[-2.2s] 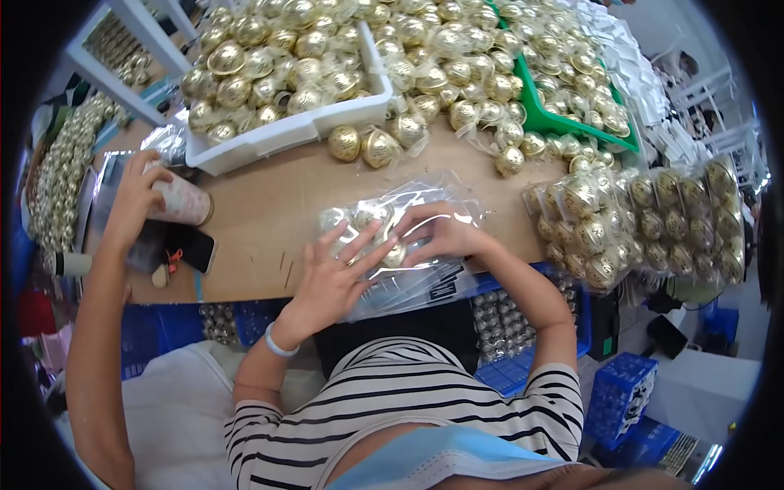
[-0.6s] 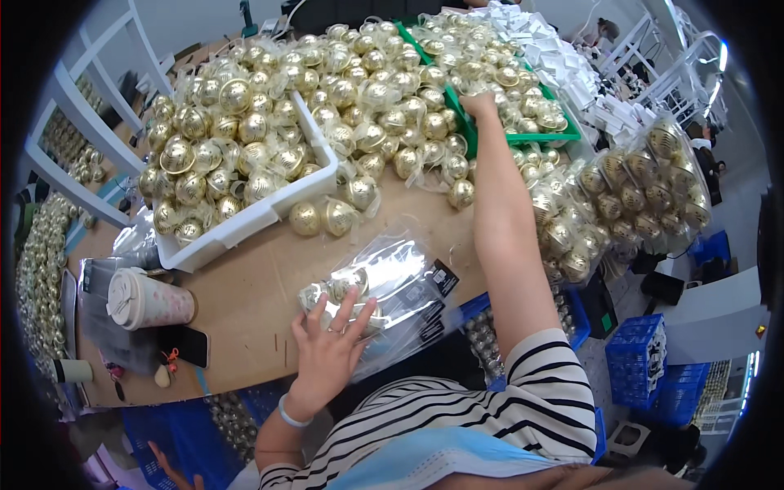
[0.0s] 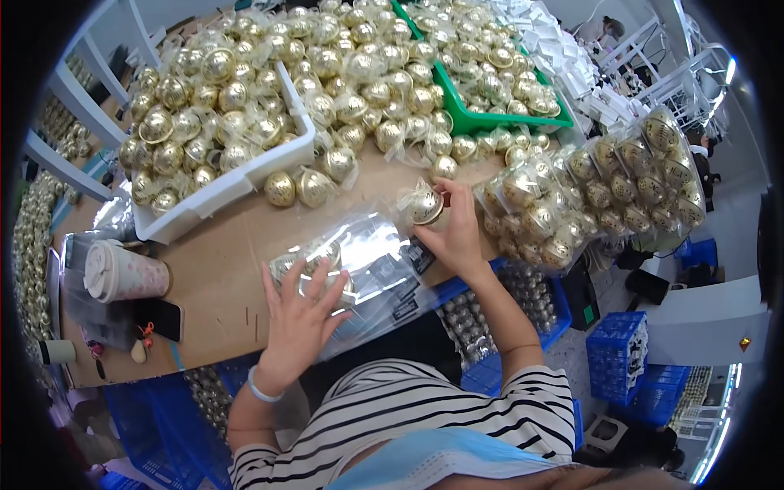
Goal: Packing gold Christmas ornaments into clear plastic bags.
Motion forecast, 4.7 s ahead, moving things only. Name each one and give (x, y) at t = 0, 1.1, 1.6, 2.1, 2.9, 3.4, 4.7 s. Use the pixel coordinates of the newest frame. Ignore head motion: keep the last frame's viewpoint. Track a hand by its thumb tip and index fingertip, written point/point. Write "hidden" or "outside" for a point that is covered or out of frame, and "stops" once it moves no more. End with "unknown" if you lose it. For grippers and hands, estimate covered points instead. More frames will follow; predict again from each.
clear plastic ornament package: (337, 263) (368, 260) (352, 262) (355, 259) (342, 259) (331, 279) (348, 275)
gold ball ornament: (423, 205) (353, 245) (336, 243) (351, 239) (344, 231) (310, 259) (328, 279)
gold ball ornament: hidden hidden (474, 67) (431, 227) (367, 267) (358, 273) (373, 268)
left hand: (342, 316)/(345, 273) (344, 309)/(354, 267) (340, 308)/(347, 266) (342, 305)/(354, 257) (350, 306)/(348, 251) (350, 307)/(286, 245) (360, 302)/(321, 281)
right hand: (415, 215)/(433, 177) (486, 69)/(510, 79) (484, 59)/(504, 74) (417, 236)/(440, 197) (395, 259)/(378, 234) (375, 309)/(357, 273) (381, 262)/(366, 211)

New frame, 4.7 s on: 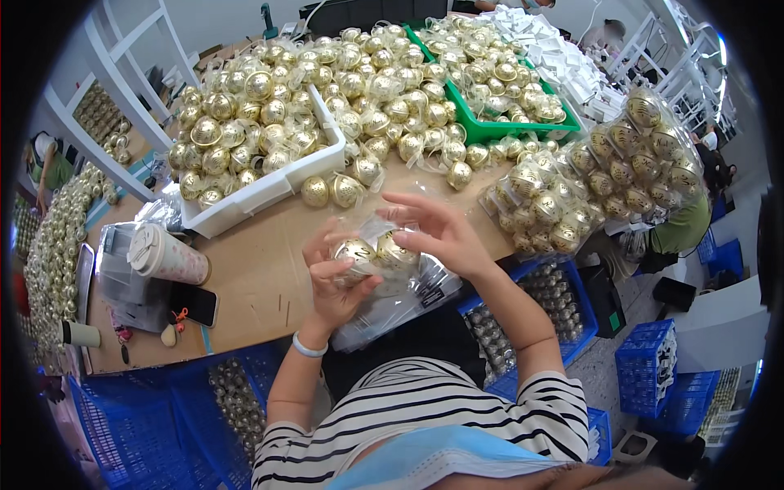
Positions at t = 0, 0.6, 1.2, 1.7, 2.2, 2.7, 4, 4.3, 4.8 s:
clear plastic ornament package: (374, 255) (376, 272) (388, 273) (389, 253) (386, 232) (424, 258) (556, 175) stops
gold ball ornament: (355, 258) (362, 272) (377, 273) (372, 262) (384, 252) hidden hidden hidden hidden
gold ball ornament: (396, 249) (396, 267) (403, 257) (410, 246) (425, 236) (444, 256) hidden hidden hidden
clear plastic ornament package: hidden hidden hidden hidden hidden hidden (384, 263) (384, 254) (373, 241)
left hand: (384, 282)/(349, 259) (351, 269)/(311, 247) (364, 276)/(343, 275) (369, 275)/(355, 291) (413, 285)/(389, 296) (391, 262)/(374, 269) (338, 269)/(331, 233) (348, 245)/(340, 228) (321, 247)/(315, 227)
right hand: (402, 242)/(389, 201) (399, 284)/(399, 219) (410, 275)/(413, 264) (410, 262)/(409, 251) (425, 253)/(425, 247) (429, 249)/(412, 224) (416, 259)/(446, 220) (412, 256)/(441, 215) (420, 215)/(447, 186)

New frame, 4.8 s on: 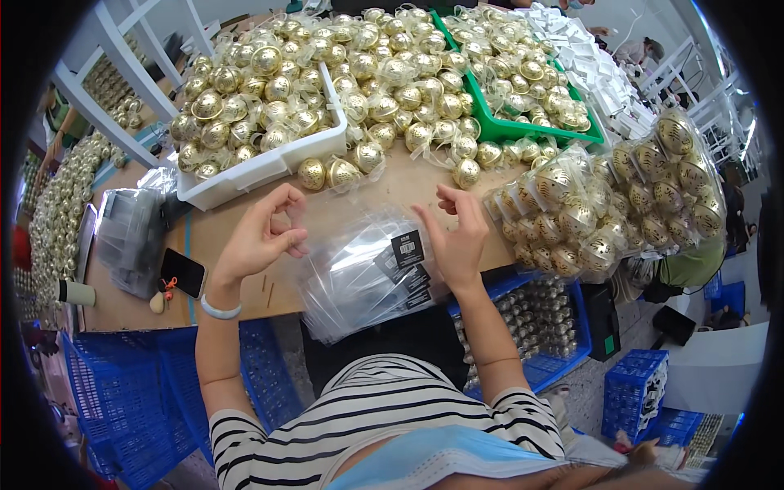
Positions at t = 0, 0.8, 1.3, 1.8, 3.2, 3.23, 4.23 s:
clear plastic ornament package: (361, 233) (374, 257) (364, 254) (367, 250) (348, 263) (348, 262) (335, 273)
left hand: (306, 234)/(303, 212) (363, 279)/(356, 268) (386, 324)/(385, 271) (355, 263)/(335, 220) (291, 281)/(302, 276) (299, 282)/(306, 278) (302, 301)/(301, 278)
right hand: (416, 212)/(448, 185) (428, 283)/(397, 256) (407, 265)/(417, 231) (392, 251)/(423, 213) (357, 341)/(397, 236) (358, 328)/(397, 231) (357, 261)/(358, 251)

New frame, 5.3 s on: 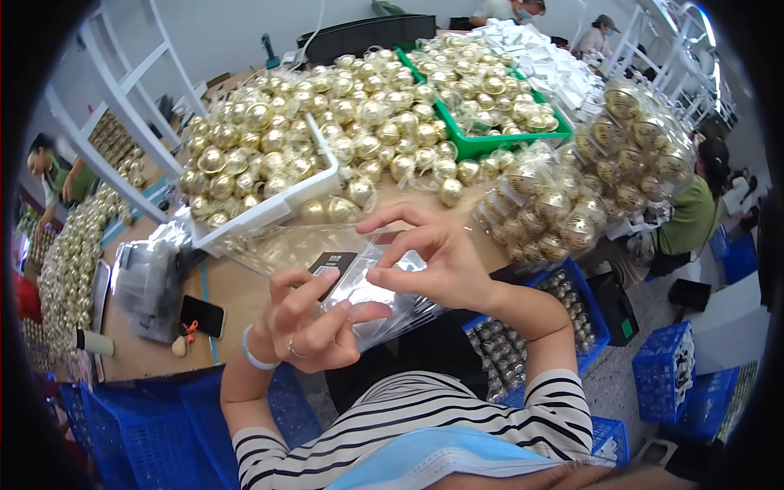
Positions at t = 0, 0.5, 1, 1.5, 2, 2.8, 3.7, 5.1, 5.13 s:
clear plastic ornament package: (312, 257) (352, 283) (367, 284) (378, 276) (382, 281) (365, 282) (375, 276) stops
gold ball ornament: hidden hidden (305, 167) (439, 217) (369, 291) (342, 277) (331, 278) (326, 271) (326, 271)
gold ball ornament: hidden hidden hidden hidden hidden (282, 182) (418, 210) (423, 255) (418, 267)
left hand: (374, 307)/(331, 332) (381, 352)/(327, 341) (335, 304)/(303, 296) (372, 326)/(372, 284) (369, 327)/(364, 281) (369, 322)/(364, 280) (366, 322)/(361, 279) (363, 320)/(347, 273) (363, 321)/(347, 274)
right hand: (372, 279)/(373, 273) (368, 291)/(336, 270) (305, 176)/(305, 155) (425, 230)/(433, 201) (382, 302)/(370, 276) (278, 192)/(303, 171) (419, 223)/(422, 192) (431, 277)/(427, 244) (426, 285)/(418, 251)

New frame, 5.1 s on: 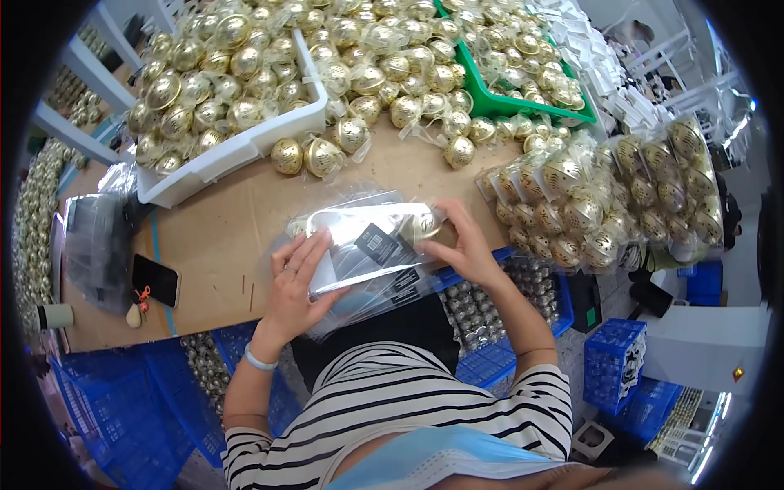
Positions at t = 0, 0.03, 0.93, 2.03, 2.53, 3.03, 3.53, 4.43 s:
gold ball ornament: (420, 223) (412, 236) (327, 267) hidden hidden hidden hidden hidden
gold ball ornament: (458, 152) (458, 152) (468, 143) (347, 221) (345, 225) (342, 218) hidden hidden
gold ball ornament: (352, 135) (352, 135) (352, 135) (352, 135) (347, 132) (434, 214) (359, 257) (351, 260)
left hand: (340, 290)/(327, 237) (340, 291)/(327, 237) (346, 291)/(350, 247) (348, 287)/(364, 245) (347, 288)/(360, 247) (342, 285)/(356, 239) (341, 291)/(360, 254) (342, 292)/(365, 260)
right hand: (424, 250)/(426, 209) (418, 259)/(414, 216) (452, 166)/(457, 142) (365, 235)/(366, 201) (325, 132)/(357, 130) (435, 228)/(438, 190) (379, 260)/(365, 237) (497, 40)/(523, 56)

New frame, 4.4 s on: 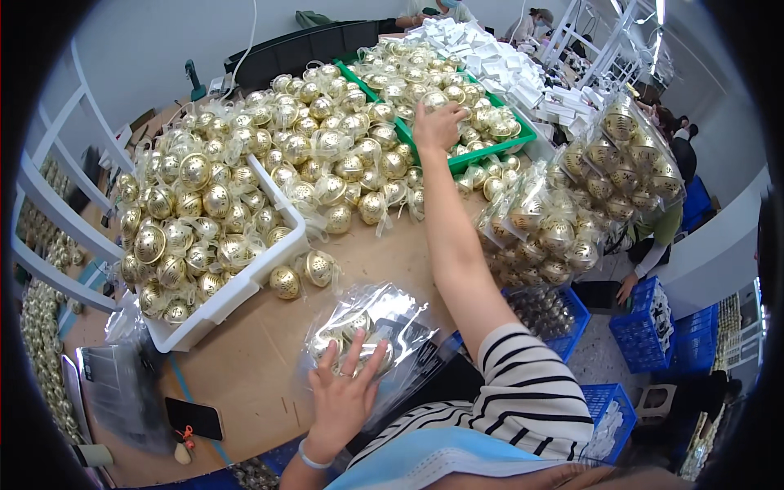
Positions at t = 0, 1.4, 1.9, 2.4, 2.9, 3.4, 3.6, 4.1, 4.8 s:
clear plastic ornament package: (370, 331) (387, 325) (383, 324) (369, 326) (377, 323) (377, 319) (367, 326) (366, 354) (372, 350)
gold ball ornament: hidden (444, 277) (426, 294) (378, 303) (376, 300) (381, 299) (359, 294) (337, 367) (342, 367)
gold ball ornament: hidden (400, 235) (400, 235) (400, 235) (435, 283) (399, 325) (393, 318) (379, 354) (381, 342)
left hand: (374, 383)/(385, 350) (383, 367)/(381, 324) (385, 367)/(378, 316) (382, 368)/(390, 325) (384, 365)/(384, 323) (384, 365)/(383, 323) (390, 361)/(361, 323) (379, 387)/(323, 353) (374, 369)/(334, 359)
right hand: (423, 103)/(450, 108) (433, 295)/(441, 251) (428, 316)/(420, 278) (409, 288)/(412, 252) (433, 301)/(435, 261) (421, 321)/(402, 307) (430, 312)/(411, 294) (401, 378)/(385, 353) (396, 329)/(401, 301)

